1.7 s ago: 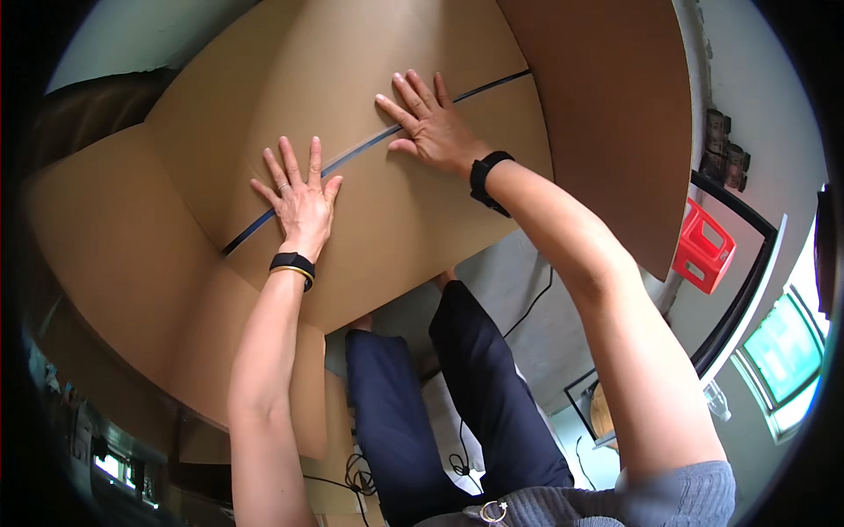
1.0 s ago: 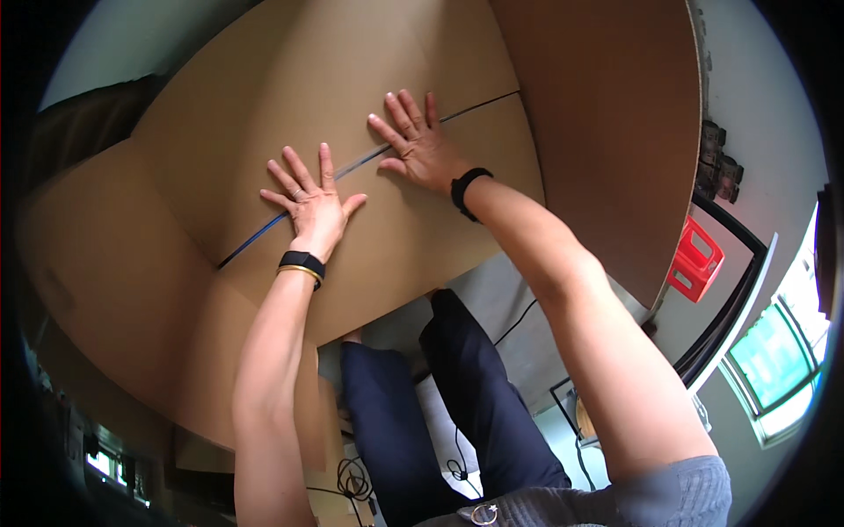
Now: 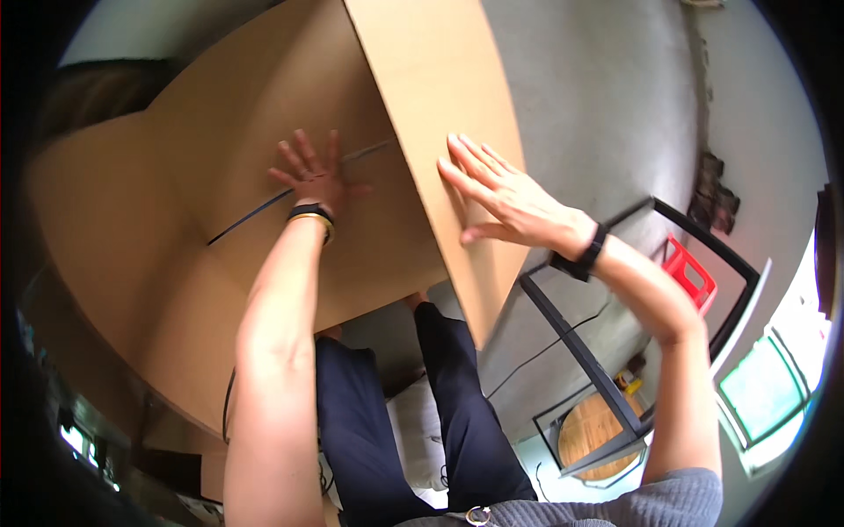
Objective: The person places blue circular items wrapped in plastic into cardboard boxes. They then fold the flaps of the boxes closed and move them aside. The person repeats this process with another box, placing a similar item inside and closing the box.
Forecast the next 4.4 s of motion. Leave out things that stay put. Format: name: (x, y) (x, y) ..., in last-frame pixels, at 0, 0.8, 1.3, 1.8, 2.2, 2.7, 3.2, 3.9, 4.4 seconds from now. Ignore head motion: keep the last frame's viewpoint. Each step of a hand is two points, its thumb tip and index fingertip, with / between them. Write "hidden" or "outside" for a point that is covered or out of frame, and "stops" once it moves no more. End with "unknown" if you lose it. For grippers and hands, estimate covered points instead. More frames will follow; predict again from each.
cardboard box with folded flaps: (350, 165) (236, 228) (334, 172) (335, 152) (338, 156) (338, 151) (339, 139) (350, 169) (350, 169)
large open cardboard box: hidden (237, 461) (237, 461) (237, 461) (237, 461) (232, 458) (244, 449) (302, 500) outside
left hand: (365, 191)/(330, 132) (202, 377)/(151, 339) (411, 267)/(338, 197) (417, 234)/(364, 175) (348, 430)/(291, 412) (168, 458)/(152, 466) outside outside unknown

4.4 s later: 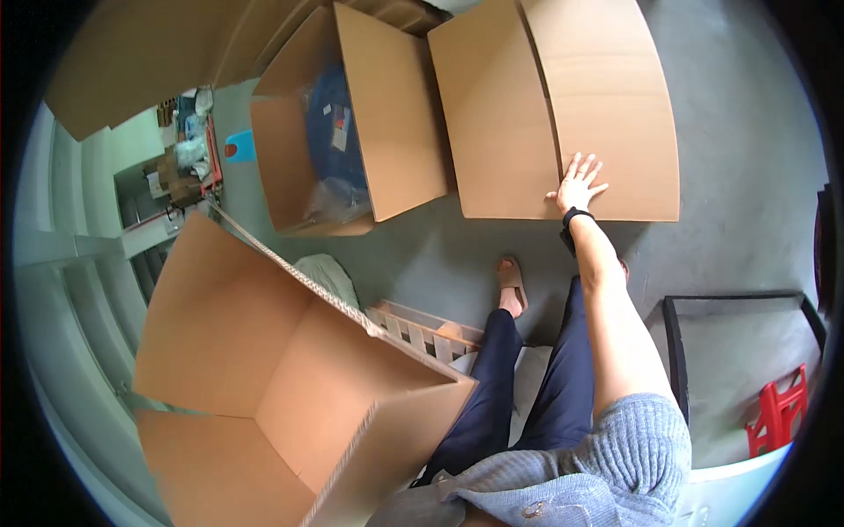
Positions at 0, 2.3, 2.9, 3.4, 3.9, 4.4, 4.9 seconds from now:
large open cardboard box: (297, 382) (621, 190) (524, 158) (513, 108) (582, 50) (574, 56) (560, 42)
left hand: (207, 503)/(203, 503) (167, 193)/(174, 173) (308, 218)/(318, 200) (347, 213)/(347, 201) (353, 213)/(344, 184) (329, 195)/(333, 160) (313, 197)/(337, 169)
right hand: (551, 197)/(580, 153) (687, 292)/(677, 254) unknown

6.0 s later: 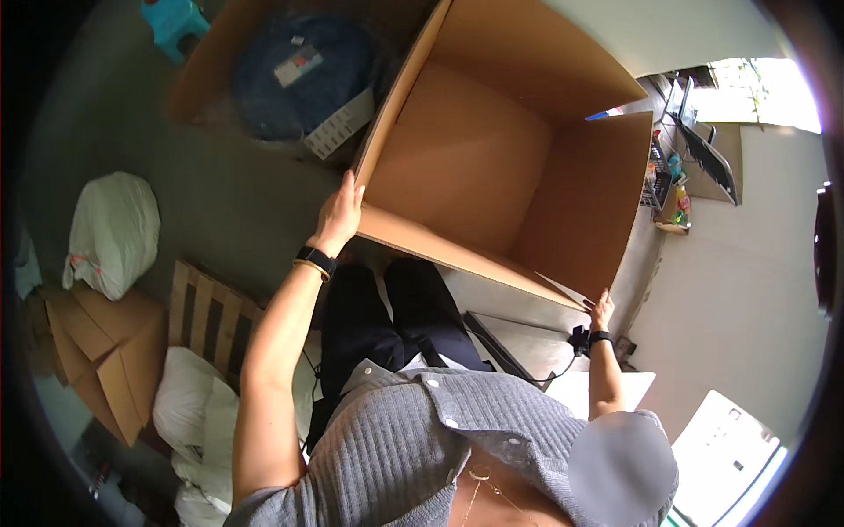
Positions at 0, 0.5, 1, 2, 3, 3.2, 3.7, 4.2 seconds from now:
large open cardboard box: (501, 158) (491, 146) (487, 126) stops
sheet of barcode labels: (339, 125) (339, 125) (339, 125) (360, 146) (274, 77) (249, 64) (243, 81) (226, 82)
left hand: (360, 185)/(352, 165) (362, 182)/(339, 149) (286, 182)/(276, 149) (205, 171)/(213, 164) (227, 86)/(242, 82) (217, 58)/(227, 58) (205, 77)/(218, 81) (207, 70)/(214, 47)
right hand: (605, 288)/(599, 286) (616, 284)/(636, 280) (438, 216)/(460, 175) (360, 145)/(365, 158) (244, 80)/(242, 77) (219, 84)/(215, 86) (226, 77)/(230, 76) (232, 69)/(250, 67)

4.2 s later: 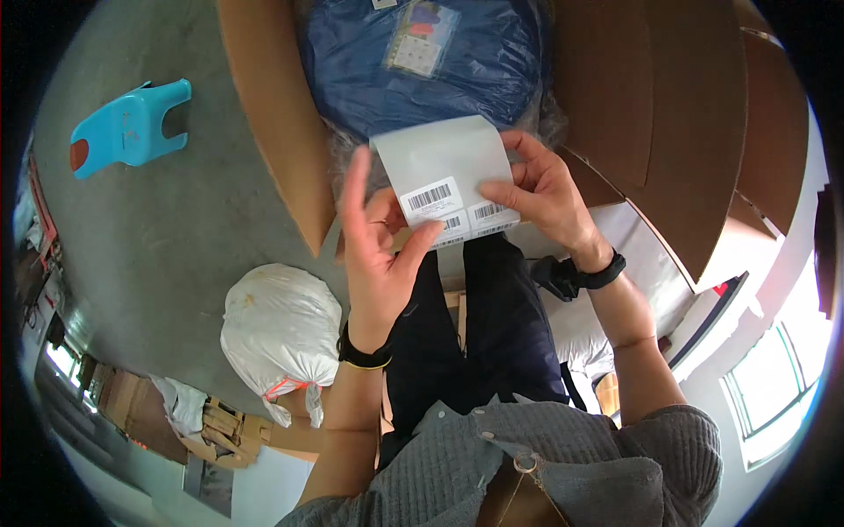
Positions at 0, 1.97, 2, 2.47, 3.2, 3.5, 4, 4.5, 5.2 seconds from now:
sheet of barcode labels: (444, 182) (427, 218) (426, 218) (426, 220) (424, 220) (424, 217) (435, 229) (288, 329) (547, 400)
blue round item in plastic: (425, 53) (425, 53) (425, 53) (425, 53) (420, 53) (421, 50) (442, 48) (806, 223) hidden
small barcode sticker: (430, 199) (409, 3) outside outside outside outside outside hidden hidden
left hand: (436, 219)/(378, 157) (453, 250)/(443, 235) (452, 250)/(442, 235) (450, 252)/(442, 236) (446, 250)/(439, 238) (446, 247)/(439, 234) (414, 257)/(408, 245) (238, 361)/(222, 340) (466, 449)/(426, 446)
right hand: (491, 182)/(490, 139) (414, 8)/(413, 7) (415, 2)/(416, 1) outside (515, 13)/(537, 6) (525, 57)/(534, 60) (532, 70)/(527, 62) unknown

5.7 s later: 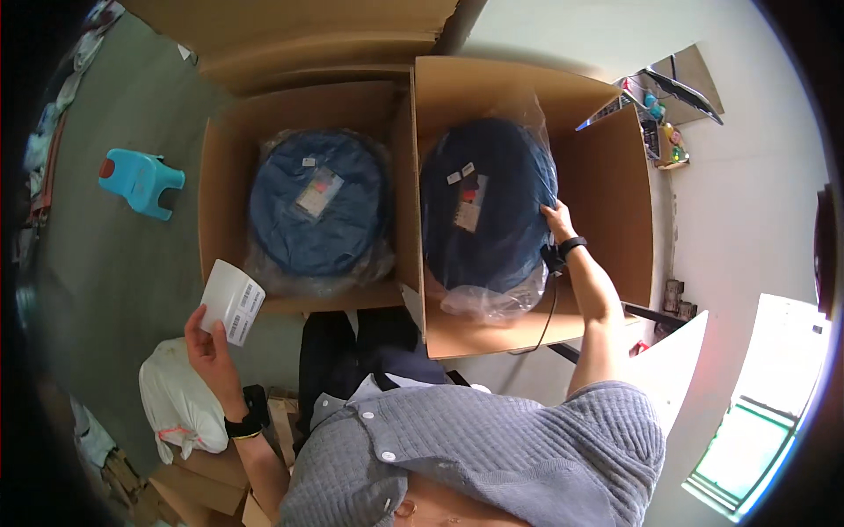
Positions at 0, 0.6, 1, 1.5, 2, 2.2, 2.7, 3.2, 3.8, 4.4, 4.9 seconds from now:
sheet of barcode labels: (232, 302) (273, 291) (252, 319) (228, 329) (237, 301) (242, 279) (277, 305) (278, 315) (282, 306) (293, 297) (208, 285)
blue round item in plastic: (319, 203) (319, 203) (319, 203) (319, 203) (319, 203) (319, 203) (319, 203) (319, 203) (313, 207) (317, 208) (285, 209)
small barcode sticker: (468, 169) (428, 182) (352, 209) hidden hidden hidden hidden hidden hidden hidden hidden
small barcode sticker: hidden hidden (280, 327) (253, 325) (244, 288) (245, 277) (327, 166) (325, 163) (324, 163) (319, 164) (280, 146)
left hand: (211, 328)/(196, 311) (264, 319)/(233, 281) (242, 332)/(233, 289) (216, 328)/(217, 313) (231, 303)/(230, 297) (228, 298)/(234, 291) (285, 333)/(271, 321) (291, 344)/(274, 330) (288, 330)/(274, 319) (294, 321)/(283, 309) (202, 308)/(191, 294)
right hand: (539, 202)/(539, 199) (434, 303)/(430, 242) (287, 333)/(282, 299) (249, 338)/(257, 325) (252, 288)/(252, 279) (254, 262)/(252, 259) (326, 164)/(331, 164) (323, 164)/(337, 162) (368, 214)/(384, 216) (366, 219)/(368, 220) (317, 215)/(320, 202)

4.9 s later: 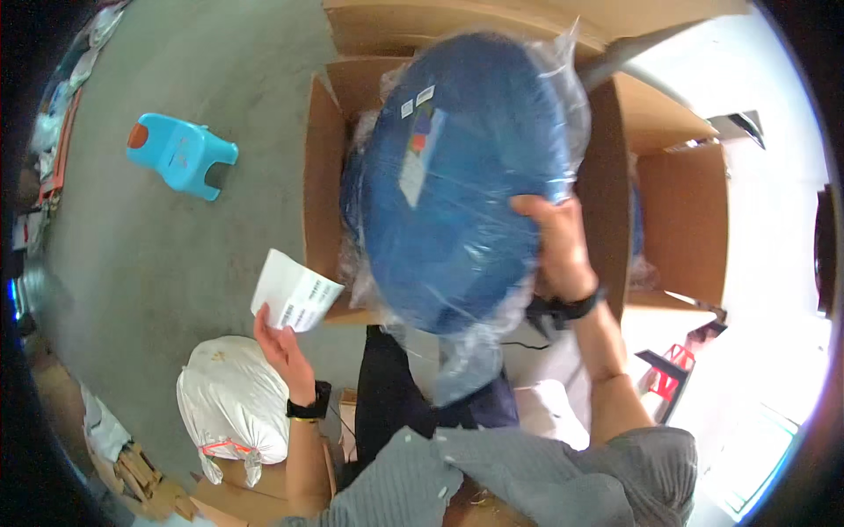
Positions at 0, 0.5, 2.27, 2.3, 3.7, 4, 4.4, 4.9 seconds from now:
sheet of barcode labels: (294, 292) (309, 276) (349, 315) (339, 310) (336, 310) (333, 311) (334, 305) (334, 298)
blue round item in plastic: (464, 184) (807, 319) (664, 190) (664, 190) hidden hidden hidden hidden
blue round item in plastic: (352, 191) (352, 191) (352, 191) (352, 191) (352, 191) (352, 191) (375, 154) (386, 161)
small barcode sticker: hidden hidden (364, 317) (352, 314) (415, 138) (412, 139) stops
left hand: (286, 329)/(265, 307) (302, 309)/(270, 280) (362, 331)/(357, 291) (353, 333)/(346, 290) (364, 346)/(338, 321) (362, 346)/(334, 324) (360, 337)/(333, 316) (363, 330)/(337, 307)

